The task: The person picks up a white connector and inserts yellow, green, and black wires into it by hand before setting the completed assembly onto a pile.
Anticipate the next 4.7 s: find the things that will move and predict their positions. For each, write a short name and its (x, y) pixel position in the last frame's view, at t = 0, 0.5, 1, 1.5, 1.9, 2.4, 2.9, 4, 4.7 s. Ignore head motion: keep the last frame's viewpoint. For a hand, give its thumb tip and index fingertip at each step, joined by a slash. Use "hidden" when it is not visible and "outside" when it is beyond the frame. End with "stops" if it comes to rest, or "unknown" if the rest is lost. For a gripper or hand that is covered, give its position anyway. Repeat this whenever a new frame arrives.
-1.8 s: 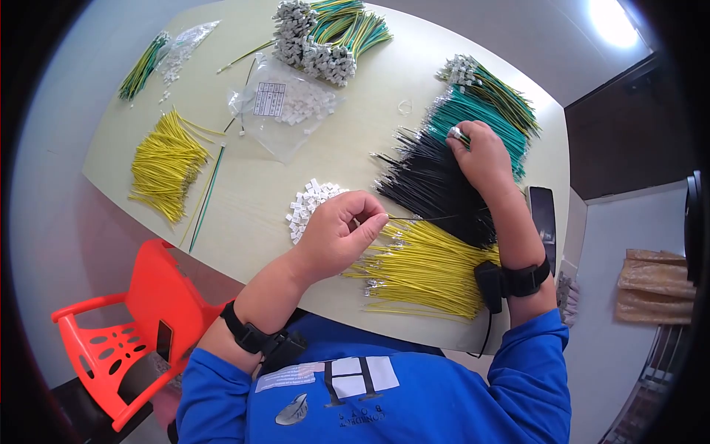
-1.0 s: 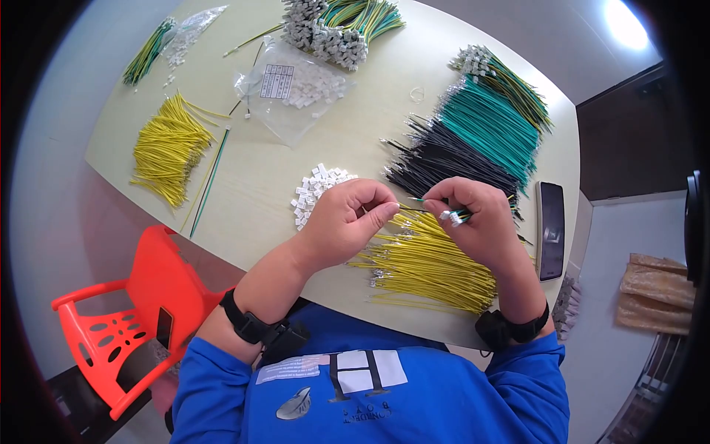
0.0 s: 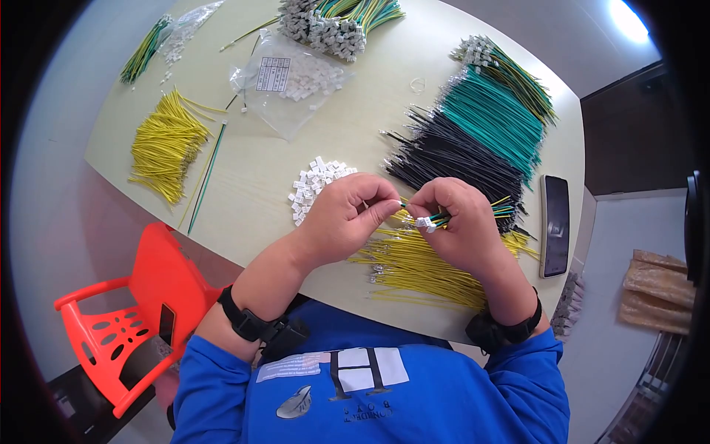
bunch of wired connector assemblies: (433, 222) (431, 221) (429, 221) (461, 193) (425, 198) (441, 191) (441, 199) (432, 204) (435, 207)
white connector with wires: (402, 203) (401, 207) (400, 208) (448, 181) hidden hidden hidden hidden hidden
yellow wire: hidden hidden hidden hidden hidden (417, 179) (411, 189) (406, 196) (410, 198)
left hand: (395, 208)/(394, 206) (395, 210)/(394, 207) (399, 211)/(395, 209) (377, 183)/(379, 173) (352, 168)/(348, 160) (368, 179)/(360, 171) (387, 190)/(396, 173) (391, 199)/(401, 182) (393, 197)/(398, 189)
right hand: (423, 222)/(422, 211) (427, 218)/(422, 212) (427, 217)/(419, 208) (445, 198)/(449, 194) (414, 203)/(420, 195) (428, 194)/(428, 183) (429, 200)/(423, 187) (423, 207)/(421, 196) (425, 206)/(423, 200)

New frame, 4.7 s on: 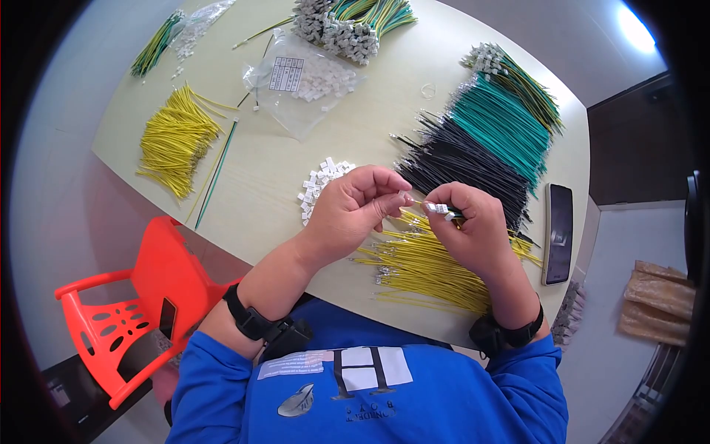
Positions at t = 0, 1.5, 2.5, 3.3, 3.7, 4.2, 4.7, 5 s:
bunch of wired connector assemblies: (443, 211) (435, 215) (453, 192) (461, 201) (454, 217) (447, 219) (441, 222) (441, 220)
small white connector: (404, 196) (410, 206) (413, 204) (410, 199) (409, 201) (414, 206) stops
black wire: hidden hidden hidden (425, 188) (423, 202) (421, 206) hidden hidden
left hand: (402, 200)/(406, 193) (402, 211)/(406, 203) (407, 209)/(408, 206) (403, 206)/(406, 198) (405, 206)/(408, 199) (406, 211)/(410, 204) stops
right hand: (432, 210)/(431, 204) (426, 217)/(426, 209) (438, 198)/(441, 188) (448, 199)/(447, 190) (441, 214)/(441, 209) (436, 222)/(435, 212) stops

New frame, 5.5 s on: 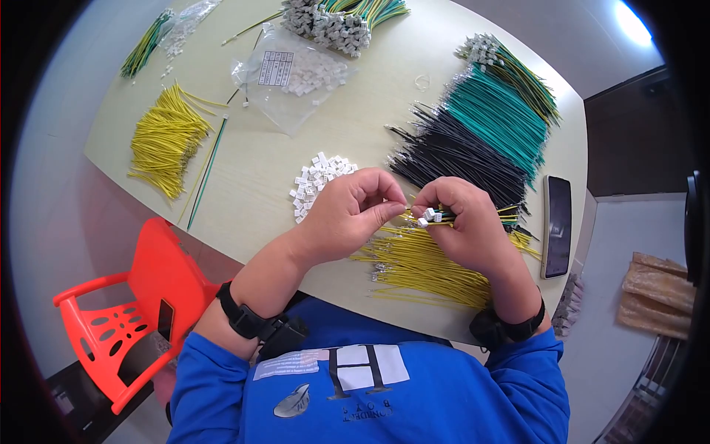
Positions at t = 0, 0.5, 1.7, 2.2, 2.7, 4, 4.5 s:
bunch of wired connector assemblies: (434, 216) (426, 228) (485, 117) (459, 212) (449, 219) (445, 218) (438, 225)
right hand: (434, 223)/(424, 209) (429, 228)/(421, 215) (471, 117)/(479, 114) (434, 202)/(441, 197) (432, 212)/(435, 208) (429, 215)/(433, 211) (437, 227)/(430, 214)

